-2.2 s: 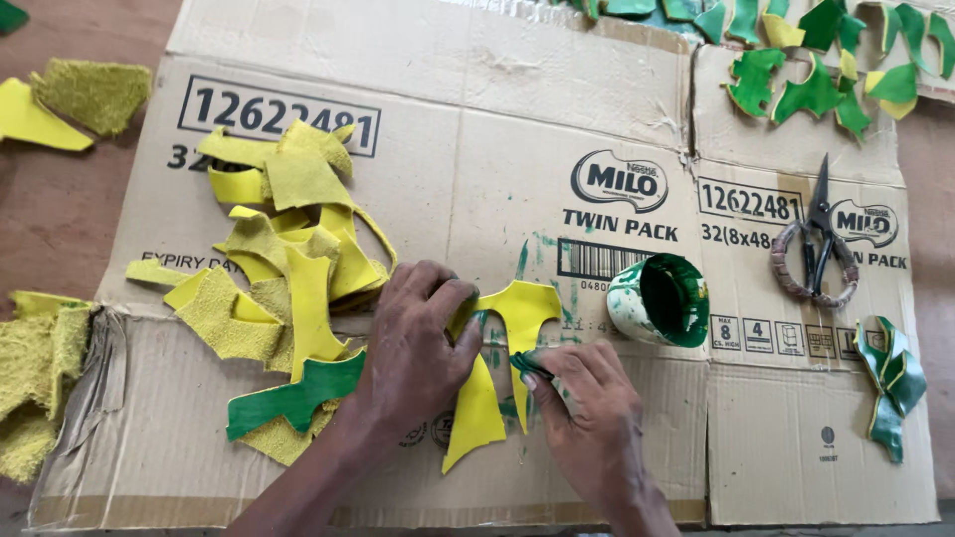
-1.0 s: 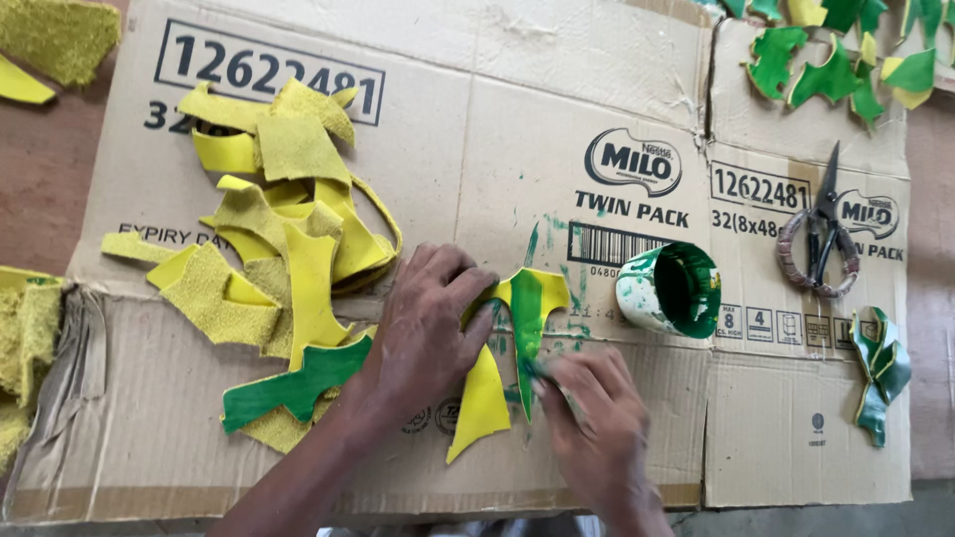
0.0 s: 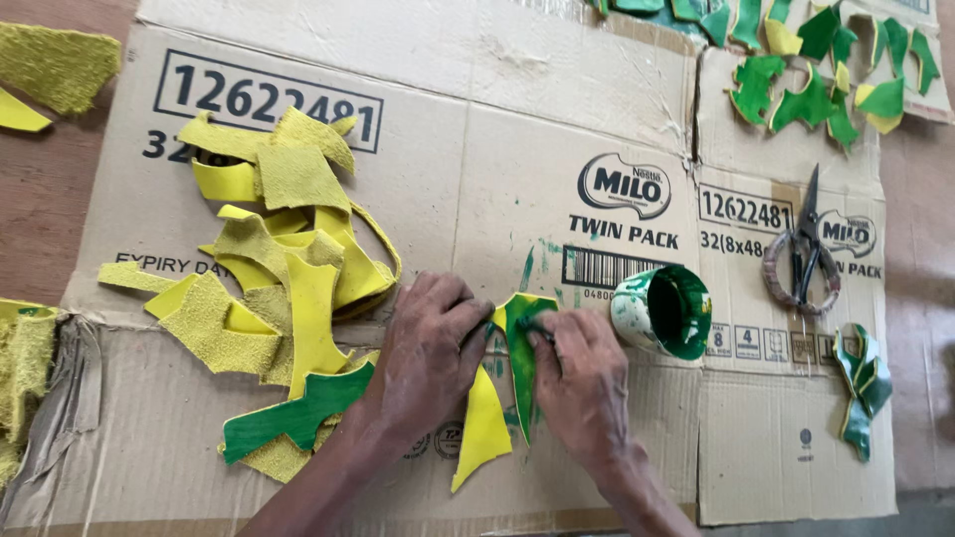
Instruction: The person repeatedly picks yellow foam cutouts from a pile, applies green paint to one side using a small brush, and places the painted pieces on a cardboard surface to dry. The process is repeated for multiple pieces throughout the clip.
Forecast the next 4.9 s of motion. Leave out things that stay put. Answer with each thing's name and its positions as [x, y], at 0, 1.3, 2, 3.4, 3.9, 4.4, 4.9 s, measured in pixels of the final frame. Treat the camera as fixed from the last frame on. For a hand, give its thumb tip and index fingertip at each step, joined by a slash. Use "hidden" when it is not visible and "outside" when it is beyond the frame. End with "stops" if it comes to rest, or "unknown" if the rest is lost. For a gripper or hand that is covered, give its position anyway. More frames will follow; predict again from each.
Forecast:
two-pronged yellow foam cutout with green paint: [515, 313] [506, 315] [509, 312] [515, 324] [506, 328] [510, 328] [458, 320]
small green paint dauber: [534, 325] [519, 345] [510, 362] [524, 347] [512, 291] [556, 436] [464, 335]
left hand: [484, 328]/[489, 306] [477, 334]/[482, 312] [482, 330]/[477, 314] [484, 345]/[482, 324] [481, 343]/[481, 326] [473, 324]/[484, 290] [418, 337]/[421, 317]
right hand: [531, 330]/[535, 320] [535, 348]/[527, 335] [521, 370]/[519, 354] [537, 360]/[539, 346] [527, 300]/[519, 290] [569, 446]/[570, 428] [489, 345]/[471, 325]

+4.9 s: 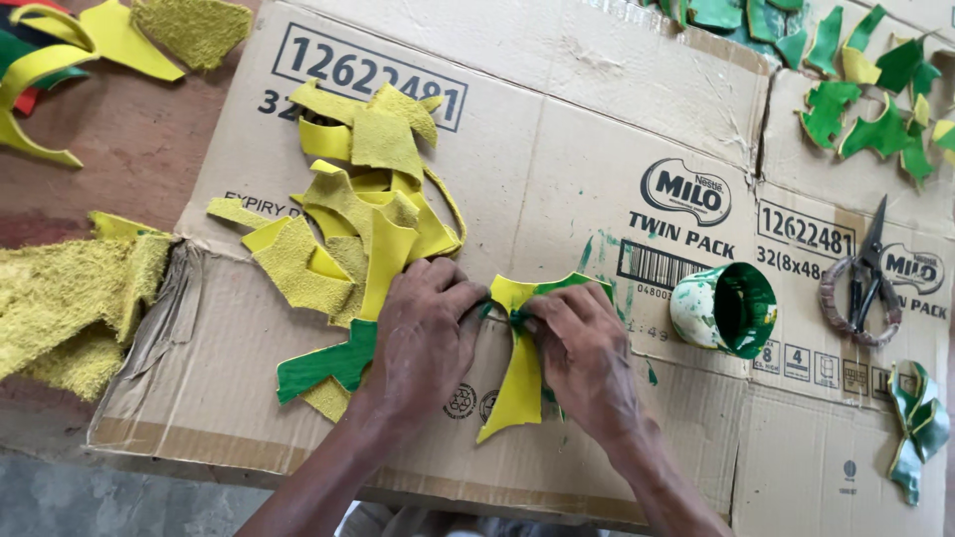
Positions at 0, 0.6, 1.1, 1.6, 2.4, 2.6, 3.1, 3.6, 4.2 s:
two-pronged yellow foam cutout with green paint: [519, 300] [510, 352] [527, 345] [542, 307] [541, 297] [542, 298] [538, 285] [560, 235] [551, 238]
small green paint dauber: [521, 316] [495, 287] [514, 302] [581, 288] [510, 403] [524, 379] [545, 275] [534, 319] [497, 376]
left hand: [482, 311]/[486, 293] [471, 313]/[466, 277] [477, 314]/[492, 267] [506, 310]/[509, 286] [495, 307]/[502, 277] [496, 305]/[502, 281] [509, 280]/[509, 251] [510, 239]/[514, 220] [508, 239]/[512, 222]
right hand: [543, 329]/[530, 307] [514, 297]/[502, 281] [527, 308]/[522, 292] [580, 305]/[585, 288] [523, 407]/[518, 392] [538, 385]/[533, 371] [558, 291]/[558, 270] [547, 324]/[545, 310] [513, 381]/[506, 365]

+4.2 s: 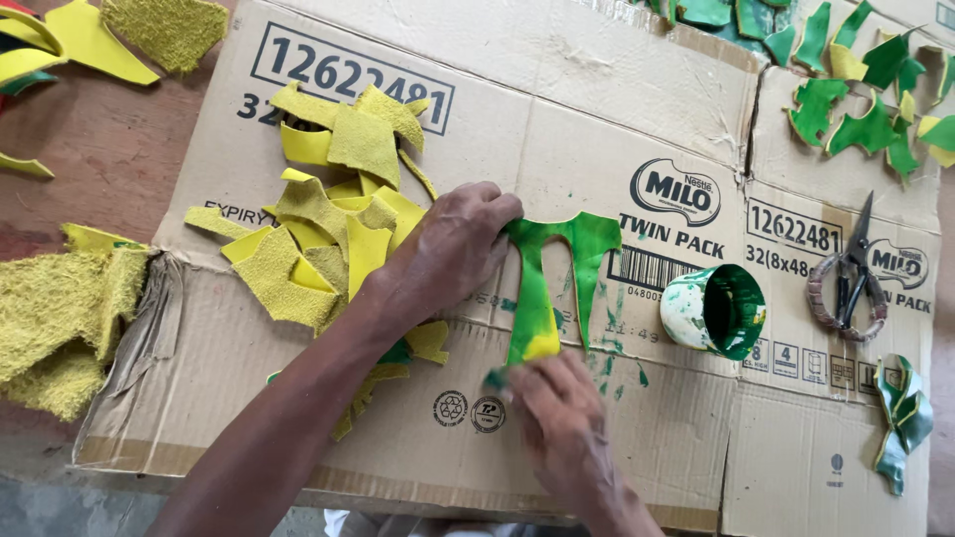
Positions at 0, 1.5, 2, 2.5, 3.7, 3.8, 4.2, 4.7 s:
two-pronged yellow foam cutout with green paint: [552, 239] [550, 267] [548, 267] [548, 269] [537, 284] [536, 281] [521, 307] [532, 287]
small green paint dauber: [497, 382] [514, 346] [500, 355] [487, 403] [498, 388] [478, 388] [517, 283] [558, 302]
left hand: [508, 240]/[512, 223] [495, 255]/[514, 240] [495, 256]/[514, 242] [497, 253]/[517, 242] [472, 428]/[462, 396] stops
right hand: [513, 387]/[507, 371] [527, 346]/[523, 334] [511, 359]/[512, 344] [498, 407]/[496, 392] [514, 402]/[516, 384] [502, 398]/[497, 377] [525, 292]/[529, 282] [563, 304]/[566, 299]

